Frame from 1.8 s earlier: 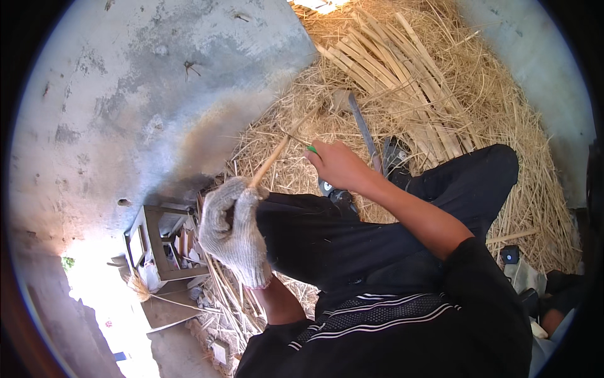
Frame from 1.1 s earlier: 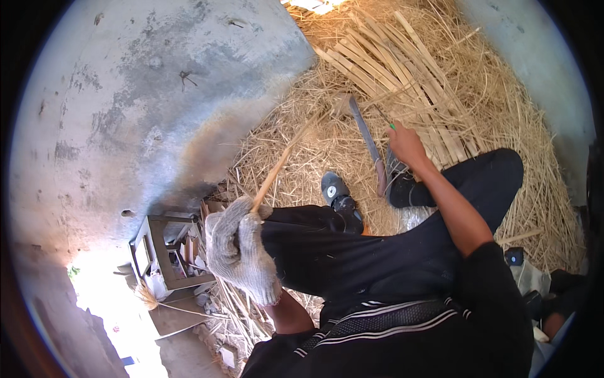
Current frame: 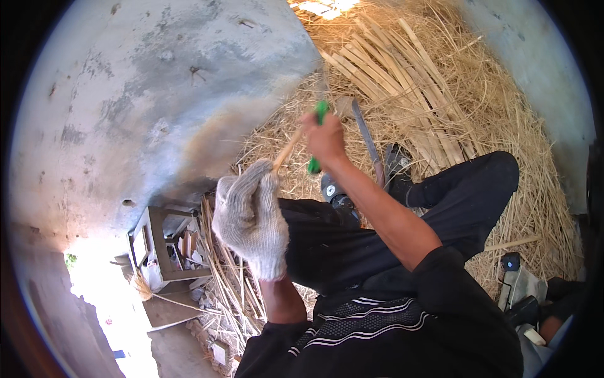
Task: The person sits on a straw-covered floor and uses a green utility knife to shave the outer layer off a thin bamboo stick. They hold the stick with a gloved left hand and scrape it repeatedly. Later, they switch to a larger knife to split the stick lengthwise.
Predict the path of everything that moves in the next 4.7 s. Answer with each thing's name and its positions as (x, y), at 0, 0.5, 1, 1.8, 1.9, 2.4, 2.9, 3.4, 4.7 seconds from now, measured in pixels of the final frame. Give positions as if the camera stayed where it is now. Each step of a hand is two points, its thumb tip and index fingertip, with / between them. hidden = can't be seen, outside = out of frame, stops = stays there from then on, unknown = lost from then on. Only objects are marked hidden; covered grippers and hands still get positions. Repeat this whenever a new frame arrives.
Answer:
green utility knife: (321, 112) (308, 166) (287, 191) (283, 180) (285, 178) (268, 198) (248, 191) (258, 189) (289, 159)
thin bamboo stick: (293, 141) (278, 150) (283, 154) (281, 151) (279, 154) (276, 152) (260, 165) (265, 162) (272, 139)
left hand: (269, 175)/(260, 166) (243, 196)/(240, 186) (257, 200)/(245, 191) (245, 198)/(239, 195) (243, 197)/(240, 197) (242, 199)/(236, 195) (214, 207)/(211, 203) (225, 201)/(220, 195) (243, 184)/(232, 178)
right hand: (312, 113)/(313, 122) (307, 177)/(314, 171) (285, 201)/(298, 197) (283, 193)/(291, 185) (288, 188)/(294, 180) (270, 209)/(282, 201) (264, 194)/(266, 190) (261, 197)/(274, 189) (292, 168)/(298, 160)

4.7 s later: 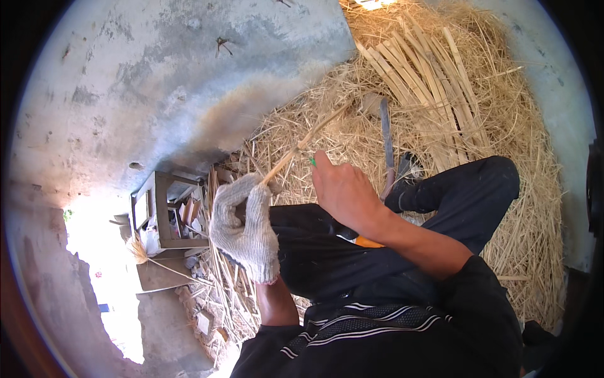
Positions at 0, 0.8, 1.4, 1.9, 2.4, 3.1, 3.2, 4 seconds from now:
green utility knife: (313, 162) (323, 180) (309, 194) (315, 177) (319, 175) (315, 163) (316, 166) (308, 163)
thin bamboo stick: (302, 144) (315, 142) (309, 146) (304, 148) (308, 147) (305, 151) (306, 150) (299, 145)
left hand: (264, 186)/(254, 179) (284, 186)/(273, 178) (276, 191)/(267, 185) (273, 193)/(262, 185) (275, 193)/(264, 186) (265, 193)/(256, 187) (266, 194)/(258, 188) (255, 187)/(249, 183)
right hand: (315, 171)/(322, 165) (311, 192)/(317, 186) (310, 196)/(316, 189) (314, 191)/(319, 184) (314, 188)/(321, 184) (312, 174)/(321, 170) (311, 179)/(319, 174) (309, 174)/(317, 170)

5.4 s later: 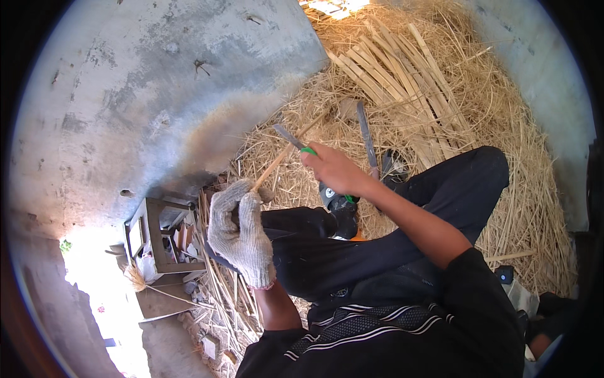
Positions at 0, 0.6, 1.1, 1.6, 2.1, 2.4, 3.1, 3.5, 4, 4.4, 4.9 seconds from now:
green utility knife: (309, 151) (296, 171) (291, 174) (316, 166) (291, 204) (289, 201) (295, 190) (288, 192) (292, 196) (317, 158) (300, 179)
left hand: (247, 194)/(244, 185) (245, 199)/(241, 192) (254, 200)/(245, 192) (265, 204)/(254, 194) (268, 209)/(257, 194) (264, 204)/(247, 193) (264, 198)/(247, 189) (258, 199)/(245, 191) (264, 202)/(254, 196) (249, 193)/(245, 189) (268, 204)/(256, 196)
right hand: (301, 160)/(307, 166) (291, 184)/(301, 178) (306, 175)/(314, 171) (309, 175)/(317, 172) (296, 209)/(303, 199) (290, 211)/(297, 204) (294, 197)/(302, 190) (283, 202)/(292, 197) (290, 202)/(299, 197) (313, 170)/(320, 167) (310, 183)/(317, 177)

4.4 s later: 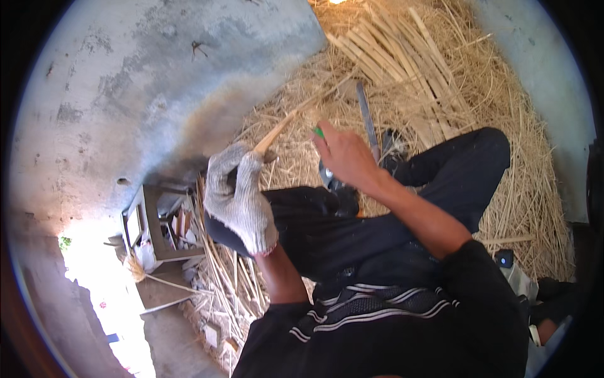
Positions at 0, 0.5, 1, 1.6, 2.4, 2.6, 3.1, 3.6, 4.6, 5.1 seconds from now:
green utility knife: (318, 131) (301, 152) (294, 150) (281, 172) (276, 167) (282, 167) (282, 171) (270, 176) (312, 125) (299, 151)
thin bamboo stick: (291, 117) (292, 126) (284, 128) (279, 129) (278, 123) (283, 122) (280, 124) (274, 125) (291, 122) (299, 122)
left hand: (249, 164)/(245, 160) (269, 175)/(257, 167) (247, 176)/(238, 169) (253, 184)/(236, 178) (257, 178)/(239, 168) (267, 175)/(245, 169) (261, 175)/(240, 169) (245, 172)/(230, 169) (266, 167)/(254, 161) (283, 183)/(260, 165)
right hand: (314, 143)/(321, 141) (311, 156)/(318, 150) (291, 159)/(299, 152) (288, 176)/(299, 169) (276, 176)/(284, 167) (279, 177)/(285, 164) (281, 176)/(289, 170) (279, 176)/(287, 169) (316, 143)/(322, 135) (302, 164)/(312, 158)

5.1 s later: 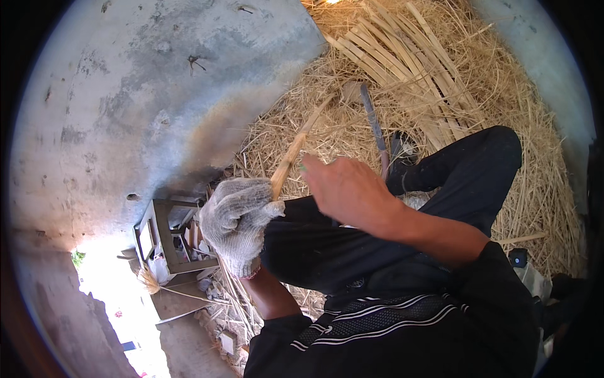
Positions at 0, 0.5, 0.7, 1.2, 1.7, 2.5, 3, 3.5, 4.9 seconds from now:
green utility knife: (303, 168) (331, 146) (313, 168) (355, 190) (308, 195) (294, 169) (287, 191) (322, 164) (305, 149)
thin bamboo stick: (299, 141) (300, 145) (299, 144) (331, 153) (299, 146) (282, 156) (288, 152) (301, 136) (294, 144)
left hand: (286, 205)/(262, 188) (290, 209)/(266, 192) (295, 214)/(273, 196) (343, 247)/(340, 223) (294, 221)/(272, 215) (247, 208)/(246, 210) (251, 203)/(249, 204) (261, 188)/(258, 188) (266, 186)/(261, 183)
right hand: (306, 181)/(316, 174) (322, 162)/(331, 158) (316, 175)/(323, 171) (349, 197)/(347, 197) (304, 205)/(308, 195) (289, 180)/(299, 183) (294, 199)/(300, 190) (316, 169)/(324, 175) (304, 160)/(313, 153)

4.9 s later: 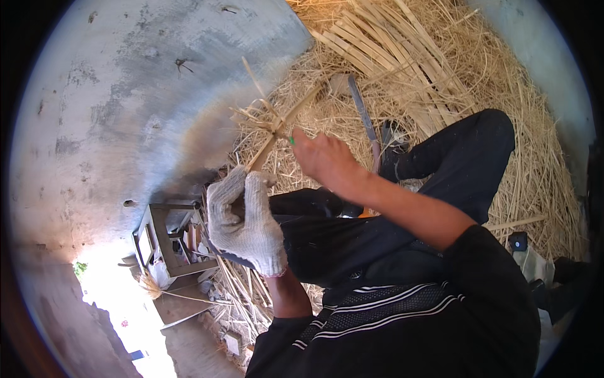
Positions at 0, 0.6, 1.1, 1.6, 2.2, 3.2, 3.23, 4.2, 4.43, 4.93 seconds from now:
green utility knife: (292, 140) (275, 130) (277, 108) (279, 82) (285, 124) (269, 140) (259, 154) (293, 124) (276, 152) (298, 129)
thin bamboo stick: (277, 132) (255, 122) (269, 98) (260, 85) (269, 106) (263, 119) (262, 123) (266, 118) (271, 118) (275, 114)
left hand: (251, 176)/(246, 173) (224, 153)/(217, 148) (242, 100)/(235, 89) (219, 95)/(214, 87) (224, 143)/(218, 142) (231, 162)/(223, 157) (229, 164)/(221, 160) (238, 156)/(227, 151) (239, 162)/(227, 155) (244, 156)/(232, 153)
right hand: (291, 151)/(300, 144) (272, 134)/(285, 132) (294, 99)/(295, 93) (272, 94)/(282, 106) (278, 136)/(289, 133) (273, 152)/(282, 145) (266, 159)/(277, 152) (289, 126)/(295, 132) (272, 157)/(280, 159) (300, 134)/(309, 130)

